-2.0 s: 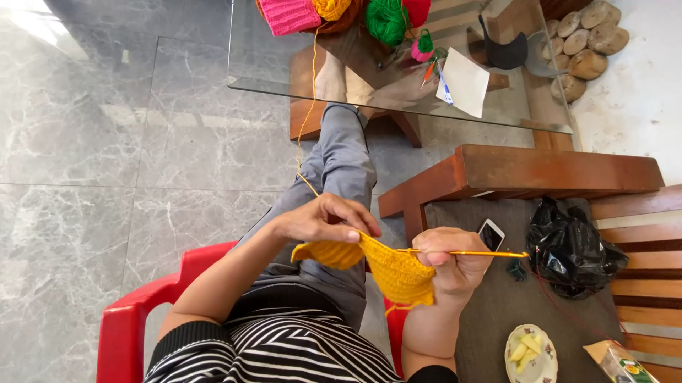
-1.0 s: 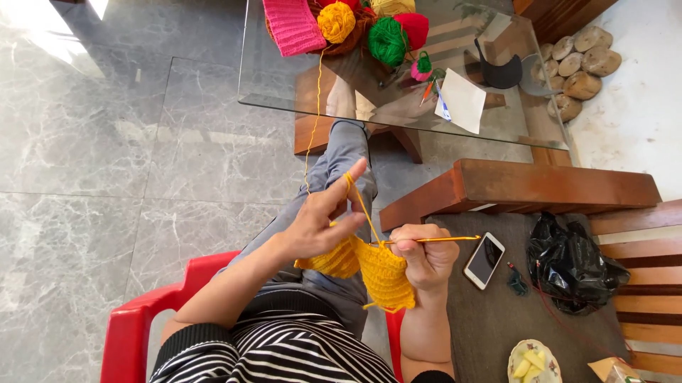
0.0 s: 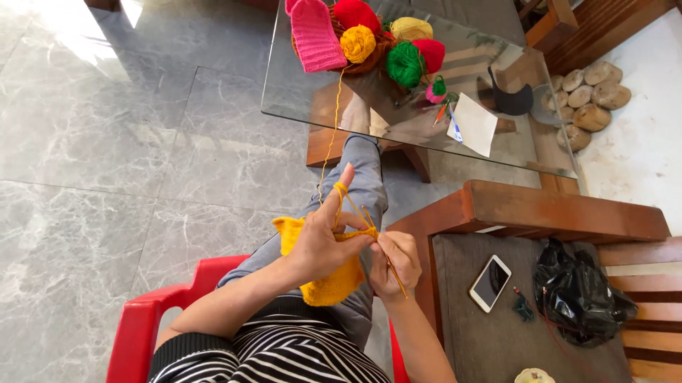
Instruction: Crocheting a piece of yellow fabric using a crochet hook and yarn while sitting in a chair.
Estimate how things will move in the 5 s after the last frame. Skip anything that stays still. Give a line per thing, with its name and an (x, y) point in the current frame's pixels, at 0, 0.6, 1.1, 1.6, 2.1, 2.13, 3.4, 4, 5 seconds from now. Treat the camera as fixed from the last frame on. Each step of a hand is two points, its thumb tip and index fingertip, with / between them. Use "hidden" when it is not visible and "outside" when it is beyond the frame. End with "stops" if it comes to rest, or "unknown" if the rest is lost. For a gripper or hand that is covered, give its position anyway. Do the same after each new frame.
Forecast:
yellow crocheted fabric: (328, 277) (330, 282) (337, 284) (313, 287) (310, 285) (311, 285) (331, 284) (327, 287) (334, 292)
golden crochet hook: (384, 252) (401, 245) (398, 247) (394, 236) (392, 254) (387, 257) (399, 258) (375, 269) (405, 256)
left hand: (369, 238)/(345, 165) (370, 248)/(347, 183) (374, 259)/(353, 186) (354, 260)/(360, 192) (347, 255)/(358, 198) (347, 253)/(356, 197) (364, 255)/(364, 203) (365, 254)/(362, 197) (362, 264)/(374, 221)
right hand: (374, 246)/(380, 238) (391, 236)/(384, 237) (388, 240)/(381, 240) (395, 233)/(387, 235) (378, 249)/(372, 246) (372, 251)/(368, 247) (384, 246)/(381, 246) (363, 256)/(362, 253) (402, 252)/(391, 254)

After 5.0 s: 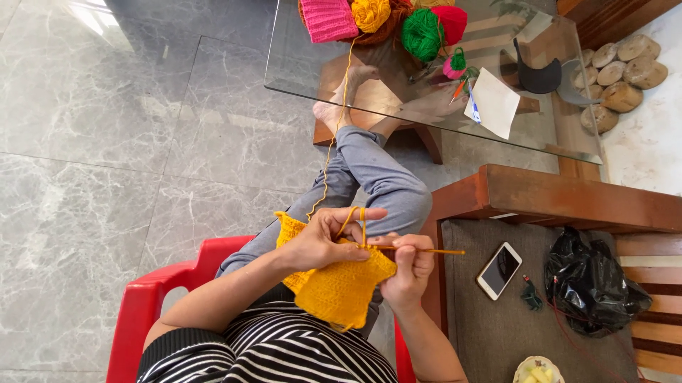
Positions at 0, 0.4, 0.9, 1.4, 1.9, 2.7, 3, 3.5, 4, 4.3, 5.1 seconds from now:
yellow crocheted fabric: (337, 285) (335, 283) (333, 278) (320, 287) (340, 286) (335, 286) (341, 284) (322, 291) (324, 290) (316, 292) (354, 267)
golden crochet hook: (413, 250) (393, 258) (399, 256) (414, 279) (413, 290) (419, 292) (410, 286) (426, 296) (429, 286) (429, 286) (432, 242)
left hand: (367, 257)/(381, 211) (372, 247)/(374, 200) (364, 248)/(372, 200) (359, 258)/(383, 224) (377, 252)/(391, 199) (374, 252)/(388, 213) (376, 247)/(387, 207) (362, 259)/(390, 236) (368, 263)/(390, 234) (355, 265)/(387, 247) (359, 221)/(376, 211)
right hand: (410, 246)/(398, 247) (380, 246)/(377, 242) (388, 253)/(377, 241) (407, 278)/(401, 266) (402, 280)/(401, 267) (408, 285)/(405, 274) (400, 279)/(399, 265) (418, 295)/(408, 283) (421, 285)/(412, 275) (424, 289)/(411, 280) (423, 233)/(408, 240)

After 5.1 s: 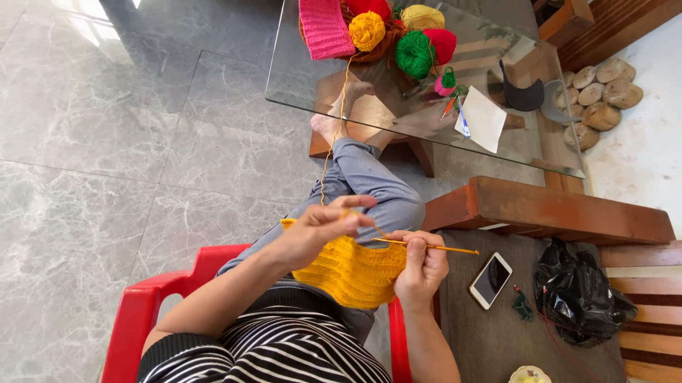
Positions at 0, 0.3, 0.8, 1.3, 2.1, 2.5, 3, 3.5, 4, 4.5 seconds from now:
yellow crocheted fabric: (352, 270) (358, 276) (358, 287) (362, 292) (369, 293) (371, 290) (355, 286) (350, 285) (331, 275) (326, 275)
golden crochet hook: (426, 246) (418, 238) (407, 248) (412, 255) (426, 260) (429, 260) (420, 270) (425, 253) (423, 239) (417, 257)
left hand: (358, 225)/(373, 216) (361, 259)/(347, 159) (344, 223)/(371, 201) (373, 235)/(382, 214) (372, 245)/(393, 225) (369, 240)/(345, 252) (395, 254)/(393, 196) (388, 262)/(396, 210) (371, 258)/(386, 228) (370, 252)/(380, 235)
right hand: (418, 237)/(404, 244) (414, 231)/(402, 243) (400, 244)/(391, 249) (403, 253)/(393, 256) (419, 258)/(406, 261) (422, 258)/(407, 259) (408, 262)/(408, 248) (420, 247)/(405, 243) (424, 237)/(410, 239) (403, 247)/(396, 247)

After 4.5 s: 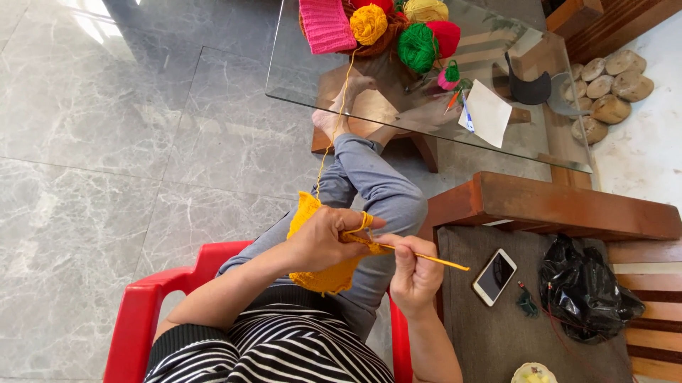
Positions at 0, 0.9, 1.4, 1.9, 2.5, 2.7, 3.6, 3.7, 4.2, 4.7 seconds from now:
yellow crocheted fabric: (326, 272) (343, 273) (337, 268) (346, 273) (351, 269) (351, 277) (354, 268) (357, 270) (358, 257) (365, 271)
golden crochet hook: (418, 254) (389, 262) (424, 270) (415, 240) (422, 254) (408, 254) (425, 262) (424, 267) (416, 278) (413, 270)
left hand: (370, 249)/(380, 232) (380, 238)/(382, 201) (368, 240)/(381, 228) (375, 247)/(381, 224) (382, 245)/(372, 172) (389, 253)/(374, 175) (343, 195)/(365, 204) (351, 198)/(380, 194) (362, 209)/(348, 224) (400, 243)/(403, 189)
right hand: (404, 245)/(396, 244) (377, 252)/(380, 245) (413, 264)/(406, 248) (415, 236)/(400, 240) (414, 246)/(400, 243) (397, 245)/(388, 241) (420, 254)/(411, 249) (412, 260)/(410, 251) (408, 268)/(408, 257) (405, 257)/(404, 247)

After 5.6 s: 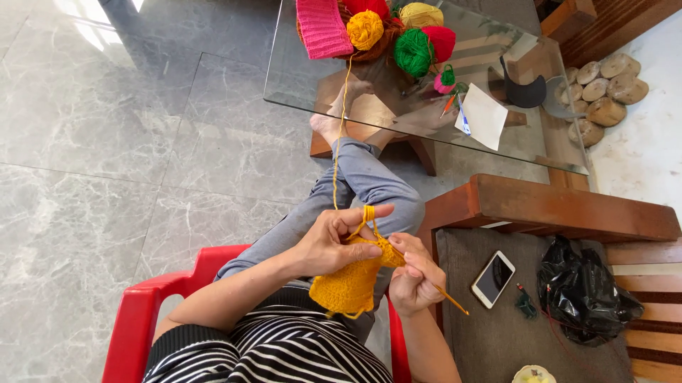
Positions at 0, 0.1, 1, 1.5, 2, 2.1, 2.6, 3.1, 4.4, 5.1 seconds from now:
yellow crocheted fabric: (350, 281) (348, 281) (356, 286) (359, 283) (362, 283) (364, 288) (363, 292) (352, 285) (329, 293) (327, 296)
golden crochet hook: (424, 274) (427, 283) (414, 259) (422, 255) (422, 258) (426, 255) (437, 277) (405, 283) (441, 284) (446, 286)
left hand: (380, 253)/(390, 208) (380, 253)/(393, 214) (385, 260)/(396, 241) (370, 239)/(366, 231) (352, 230)/(379, 193) (370, 285)/(388, 188) (390, 279)/(382, 174) (396, 257)/(372, 178) (372, 277)/(402, 214) (369, 274)/(406, 215)
right hand: (417, 275)/(404, 260) (416, 278)/(414, 263) (398, 253)/(391, 248) (422, 254)/(410, 252) (425, 256)/(413, 258) (430, 253)/(416, 254) (429, 273)/(420, 269) (399, 269)/(401, 267) (437, 283)/(419, 270) (441, 289)/(429, 276)

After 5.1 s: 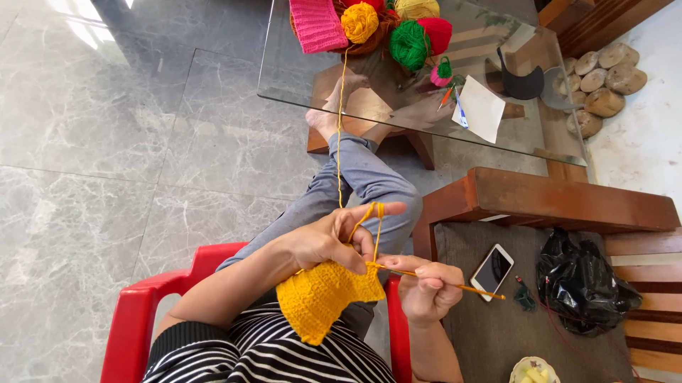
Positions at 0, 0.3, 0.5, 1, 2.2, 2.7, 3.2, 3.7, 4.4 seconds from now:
yellow crocheted fabric: (322, 294) (323, 292) (320, 292) (318, 298) (317, 277) (322, 266) (313, 275) (312, 272) (323, 281)
golden crochet hook: (441, 282) (442, 281) (433, 288) (434, 290) (366, 273) (406, 224) (412, 236) (384, 258) (408, 277)
left hand: (364, 271)/(400, 211) (371, 275)/(401, 212) (365, 277)/(400, 222) (359, 281)/(405, 239) (356, 253)/(348, 183) (357, 246)/(364, 217) (349, 250)/(360, 233) (351, 237)/(345, 234) (357, 254)/(367, 194)
right hand: (437, 285)/(424, 272) (436, 280)/(414, 274) (424, 289)/(415, 278) (426, 296)/(414, 284) (354, 255)/(358, 247) (413, 221)/(403, 225) (406, 234)/(393, 236) (370, 246)/(364, 243) (399, 274)/(389, 258)

